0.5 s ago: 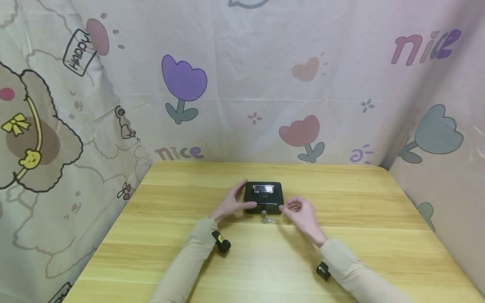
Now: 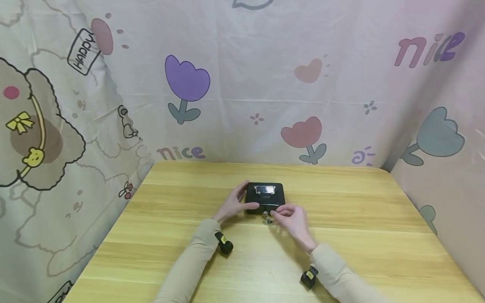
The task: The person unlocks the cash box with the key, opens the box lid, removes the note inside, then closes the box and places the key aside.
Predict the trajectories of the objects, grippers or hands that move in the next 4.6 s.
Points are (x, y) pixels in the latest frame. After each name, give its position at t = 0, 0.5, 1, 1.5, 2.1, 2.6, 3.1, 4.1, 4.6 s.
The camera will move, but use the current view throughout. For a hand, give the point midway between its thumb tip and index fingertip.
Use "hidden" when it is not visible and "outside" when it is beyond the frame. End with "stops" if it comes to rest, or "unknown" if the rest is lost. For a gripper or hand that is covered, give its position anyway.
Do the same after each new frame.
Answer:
right hand: (269, 215) (263, 218) (262, 218) (263, 220) (266, 218) (276, 205) (276, 199) (278, 198) (279, 190)

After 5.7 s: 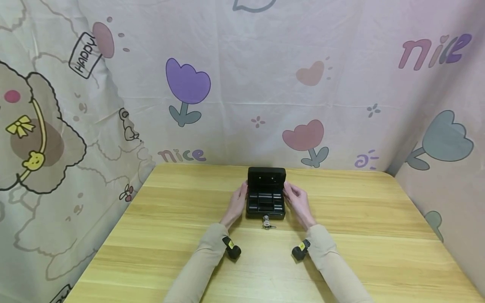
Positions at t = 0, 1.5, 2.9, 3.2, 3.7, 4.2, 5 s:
left hand: (242, 182) (252, 201) stops
right hand: (280, 184) (273, 194) (257, 207) (257, 207) (257, 206) (258, 205) (263, 203)

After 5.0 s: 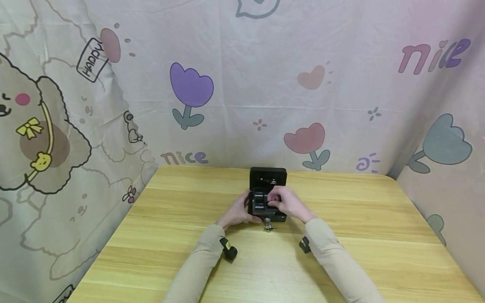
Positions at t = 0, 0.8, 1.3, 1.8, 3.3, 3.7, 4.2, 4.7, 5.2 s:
black coin tray: (268, 203) (294, 198) (302, 198) (305, 199) stops
right hand: (264, 205) (290, 204) (298, 204) (301, 205) (301, 206) (301, 206) (299, 204) (292, 202) (275, 200)

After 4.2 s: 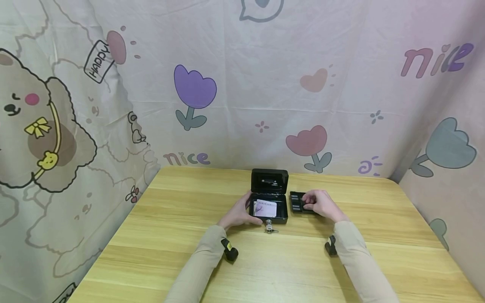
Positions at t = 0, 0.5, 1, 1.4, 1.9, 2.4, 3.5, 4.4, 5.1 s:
purple banknote: (265, 209) (265, 209) (265, 209) (265, 209) (265, 209) (265, 209) (267, 208) (269, 202) (284, 211)
right hand: (300, 206) (293, 203) (276, 201) (265, 202) (260, 202) (260, 205) (258, 202) (261, 195) (275, 202)

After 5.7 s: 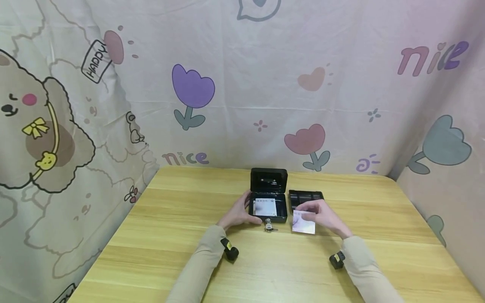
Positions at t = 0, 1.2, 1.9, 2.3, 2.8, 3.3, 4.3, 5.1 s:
right hand: (295, 216) (299, 226) (299, 224) (299, 224) (299, 225) (299, 221) (265, 201) (257, 207)

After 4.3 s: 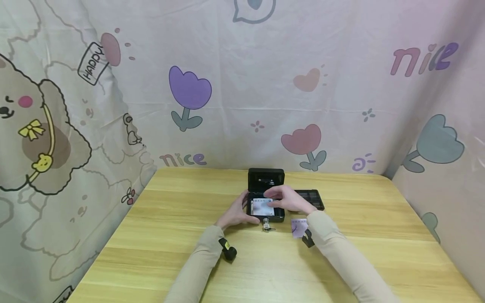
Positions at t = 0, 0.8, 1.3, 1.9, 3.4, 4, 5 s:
pale blue banknote: (263, 207) (263, 207) (262, 207) (264, 207) (268, 199) (283, 203) (314, 214)
right hand: (262, 201) (255, 207) (254, 205) (254, 200) (261, 193) (277, 197) (308, 206)

